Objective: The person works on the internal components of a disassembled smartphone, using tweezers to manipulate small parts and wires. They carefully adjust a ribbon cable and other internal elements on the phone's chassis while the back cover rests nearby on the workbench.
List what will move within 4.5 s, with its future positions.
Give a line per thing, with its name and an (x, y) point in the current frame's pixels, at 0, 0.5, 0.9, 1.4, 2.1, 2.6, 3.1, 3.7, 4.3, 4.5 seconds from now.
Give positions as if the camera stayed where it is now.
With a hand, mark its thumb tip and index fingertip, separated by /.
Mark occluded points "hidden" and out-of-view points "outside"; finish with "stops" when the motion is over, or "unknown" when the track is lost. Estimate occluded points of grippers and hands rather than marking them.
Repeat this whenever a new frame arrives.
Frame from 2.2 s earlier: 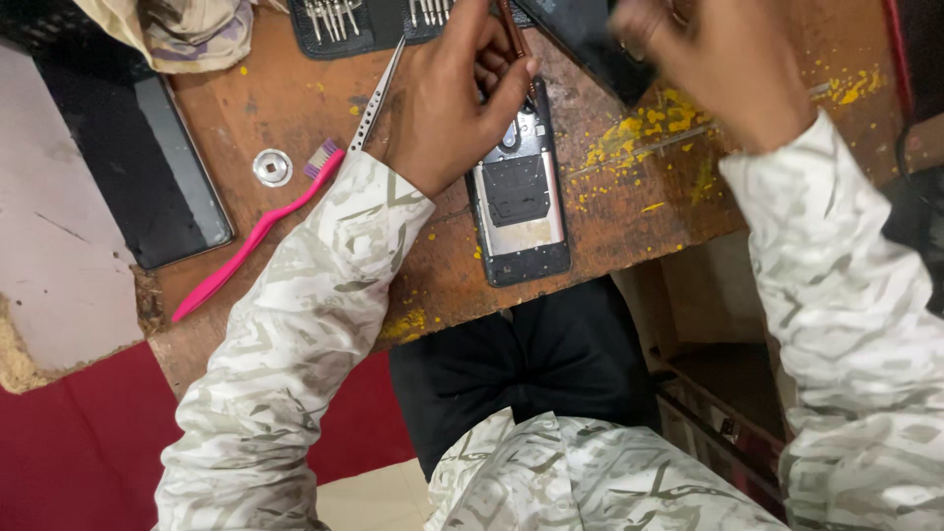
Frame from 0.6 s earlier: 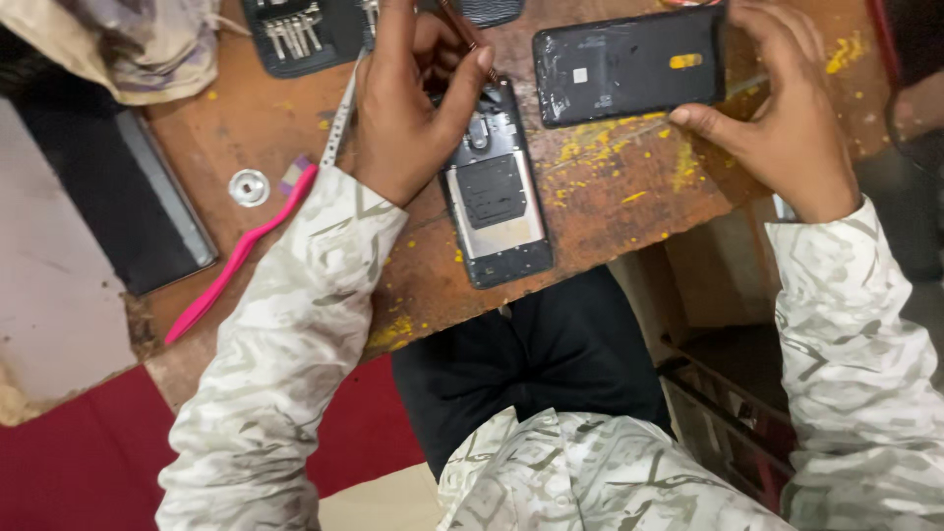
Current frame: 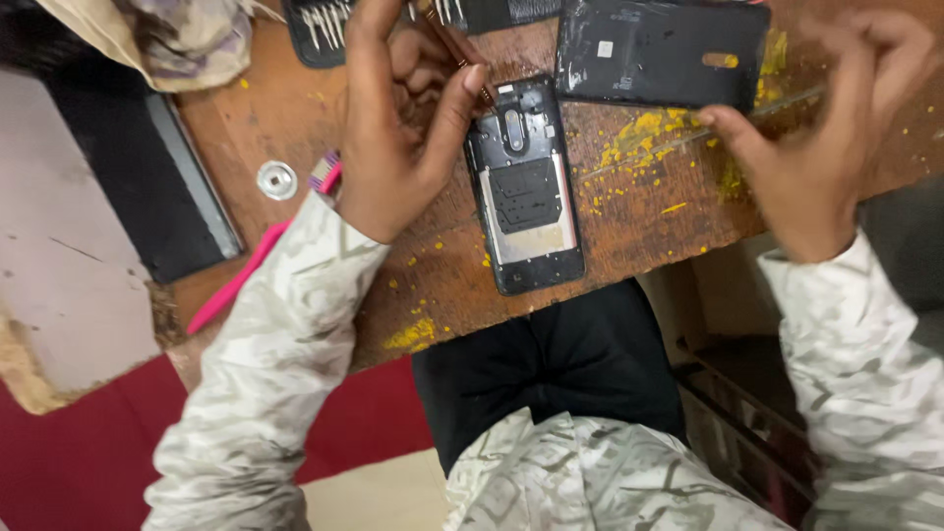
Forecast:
copper-colored precision screwdriver: (453, 47) (496, 65) (516, 73) hidden hidden hidden hidden hidden hidden hidden
left hand: (473, 72)/outside (507, 110)/(479, 3) (520, 109)/(512, 20) (520, 120)/(526, 62) (528, 125)/(515, 48) (537, 126)/(521, 60) (540, 127)/(516, 61) (546, 133)/(525, 51) (545, 119)/(533, 45) (531, 121)/(556, 63)
right hand: (712, 130)/(793, 63) outside (450, 22)/(443, 15) (445, 47)/(437, 31) (448, 63)/(449, 43) (442, 61)/(445, 40) stops

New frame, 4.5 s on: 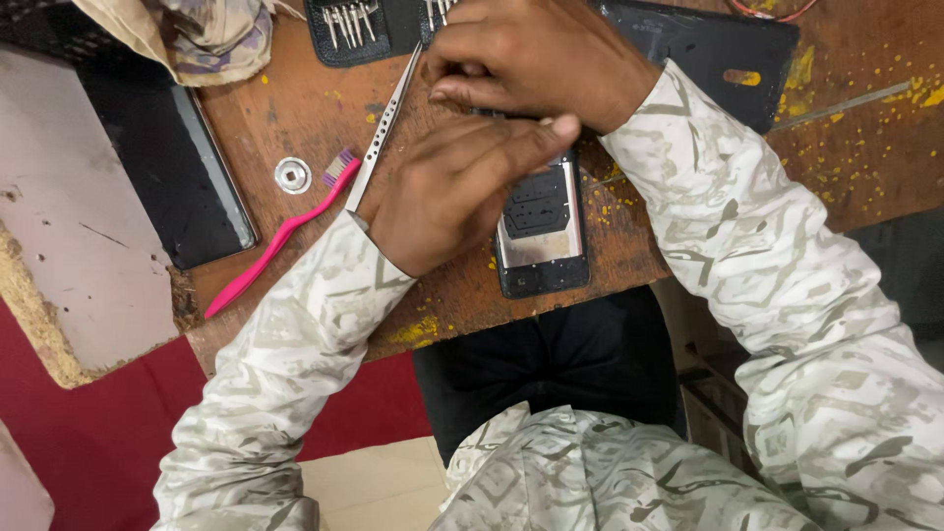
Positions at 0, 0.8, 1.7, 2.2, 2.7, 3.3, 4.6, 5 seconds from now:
copper-colored precision screwdriver: hidden hidden (541, 132) hidden hidden hidden (355, 23) hidden
left hand: (528, 162)/(550, 115) (546, 166)/(543, 101) (541, 164)/(546, 96) (549, 169)/(559, 101) (533, 162)/(564, 112) (546, 168)/(558, 107) (360, 26)/outside (533, 145)/(526, 77)
right hand: (443, 92)/(450, 67) (442, 97)/(447, 68) (448, 85)/(448, 62) (442, 90)/(452, 63) (442, 89)/(452, 62) (446, 86)/(454, 62) (454, 95)/(463, 72) (704, 35)/(696, 10)

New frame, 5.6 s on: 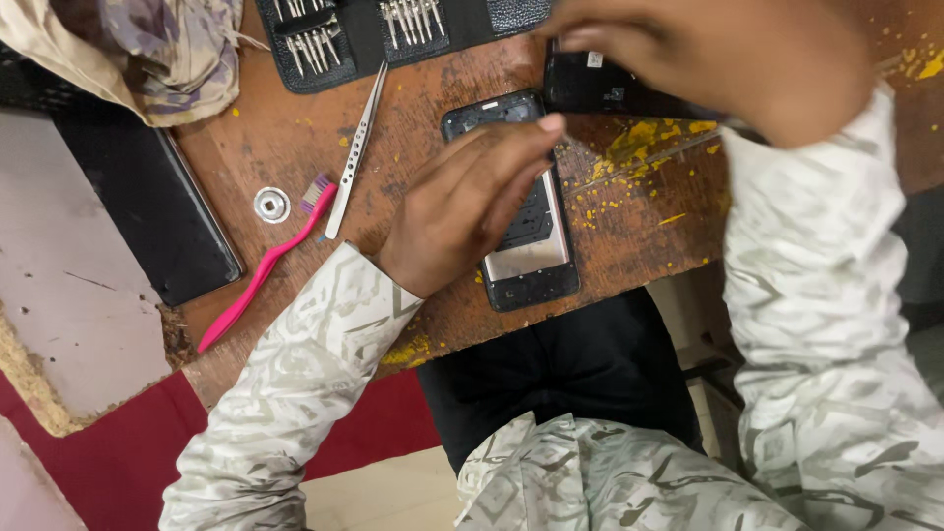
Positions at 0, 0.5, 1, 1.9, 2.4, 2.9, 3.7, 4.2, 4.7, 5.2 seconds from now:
copper-colored precision screwdriver: hidden hidden hidden hidden (550, 142) (575, 140) hidden hidden (575, 141) (560, 136)
left hand: (550, 174)/(554, 123) (567, 161)/(584, 111) (583, 164)/(557, 107) (582, 185)/(573, 128) (577, 171)/(585, 121) (561, 174)/(571, 121) (570, 169)/(551, 120) (568, 159)/(554, 117) (570, 170)/(563, 126) (551, 159)/(525, 111)
right hand: (581, 54)/(572, 38) (490, 106)/(481, 83) (494, 103)/(479, 82) (496, 109)/(493, 95) (491, 108)/(493, 93) (494, 108)/(496, 91) (495, 111)/(493, 88) (492, 108)/(492, 90) (493, 107)/(497, 90) (529, 70)/(524, 46)

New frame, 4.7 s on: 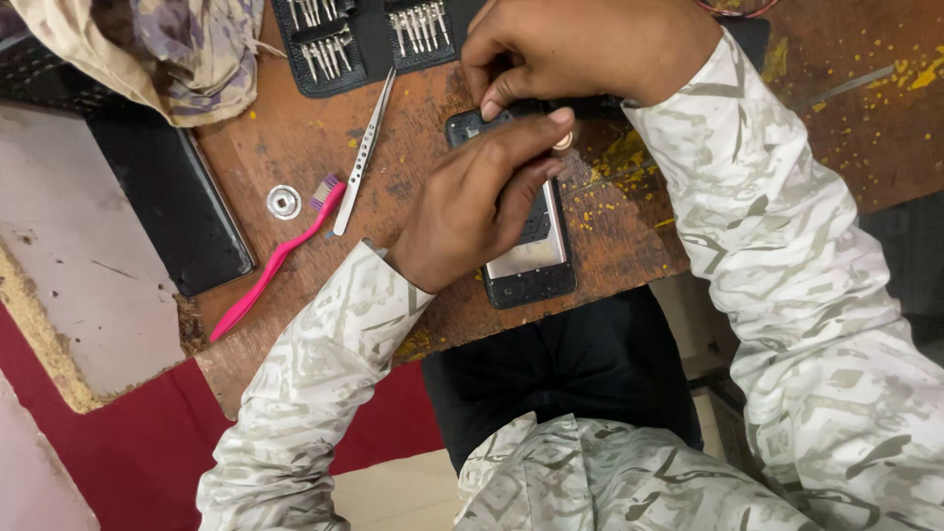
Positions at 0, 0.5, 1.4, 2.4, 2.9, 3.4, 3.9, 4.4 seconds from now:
copper-colored precision screwdriver: (562, 142) (549, 137) (528, 131) (535, 137) stops
left hand: (559, 170)/(549, 126) (543, 161)/(517, 114) (539, 145)/(511, 94) (539, 155)/(545, 118) (546, 152)/(540, 108) (546, 155)/(538, 111) (545, 149)/(532, 117) (554, 152)/(536, 110)
right hand: (487, 113)/(491, 97) (520, 76)/(515, 54) (537, 194)/(548, 158) (540, 191)/(550, 163) (540, 190)/(552, 165) (547, 181)/(555, 164) stops

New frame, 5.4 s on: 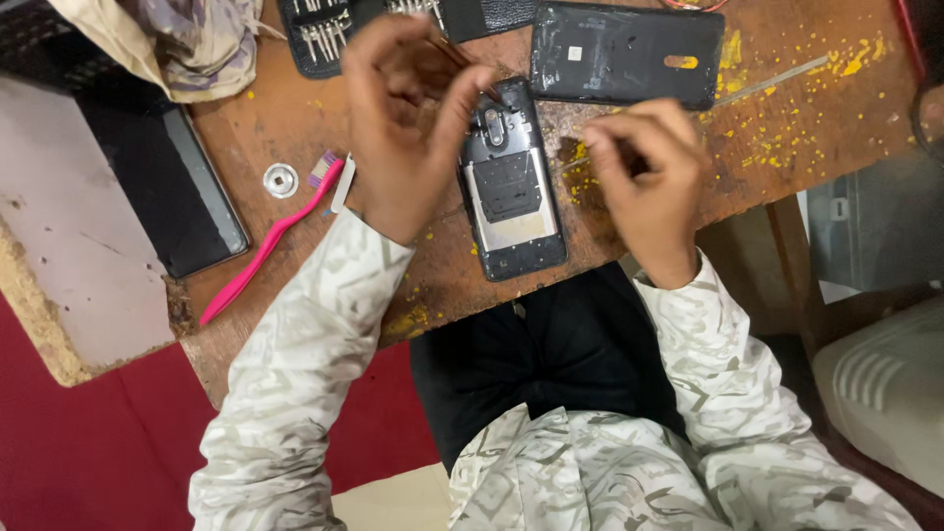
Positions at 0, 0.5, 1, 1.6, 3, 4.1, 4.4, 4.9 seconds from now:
copper-colored precision screwdriver: (462, 62) (429, 44) (448, 56) (489, 70) (529, 65) hidden hidden hidden
left hand: (487, 76)/(428, 28) (447, 52)/(376, 5) (459, 57)/(407, 17) (498, 93)/(470, 36) (530, 85)/(526, 31) (533, 86)/(511, 53) (521, 92)/(502, 64) (537, 92)/(509, 78)
right hand: (590, 134)/(596, 126) (616, 139)/(620, 129) (595, 149)/(611, 144) (660, 83)/(672, 90) (538, 191)/(549, 126) stops

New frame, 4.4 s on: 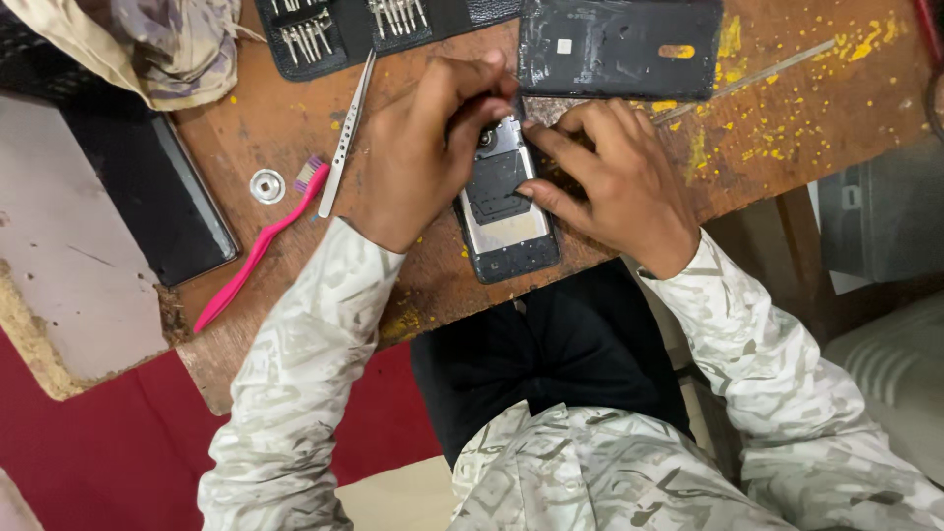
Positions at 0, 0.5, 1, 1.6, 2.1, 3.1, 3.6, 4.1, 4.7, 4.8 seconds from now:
copper-colored precision screwdriver: hidden hidden hidden hidden hidden hidden (377, 72) (431, 95) hidden hidden
opened smartphone chassis: (499, 181) (499, 181) (499, 181) (499, 181) (499, 181) (486, 175) (499, 157) stops
left hand: (505, 95)/(484, 68) (522, 95)/(492, 81) (523, 95)/(492, 86) (517, 112)/(497, 91) (529, 108)/(492, 67) (480, 74)/(471, 27) (396, 77)/(340, 23) (442, 110)/(411, 67) (477, 113)/(483, 76) (476, 106)/(482, 71)
right hand: (523, 194)/(532, 129) (524, 193)/(533, 127) (526, 193)/(535, 129) (522, 221)/(539, 185) outside/(605, 506) (509, 272)/(514, 180) (506, 264)/(532, 180) (504, 267)/(545, 187) stops

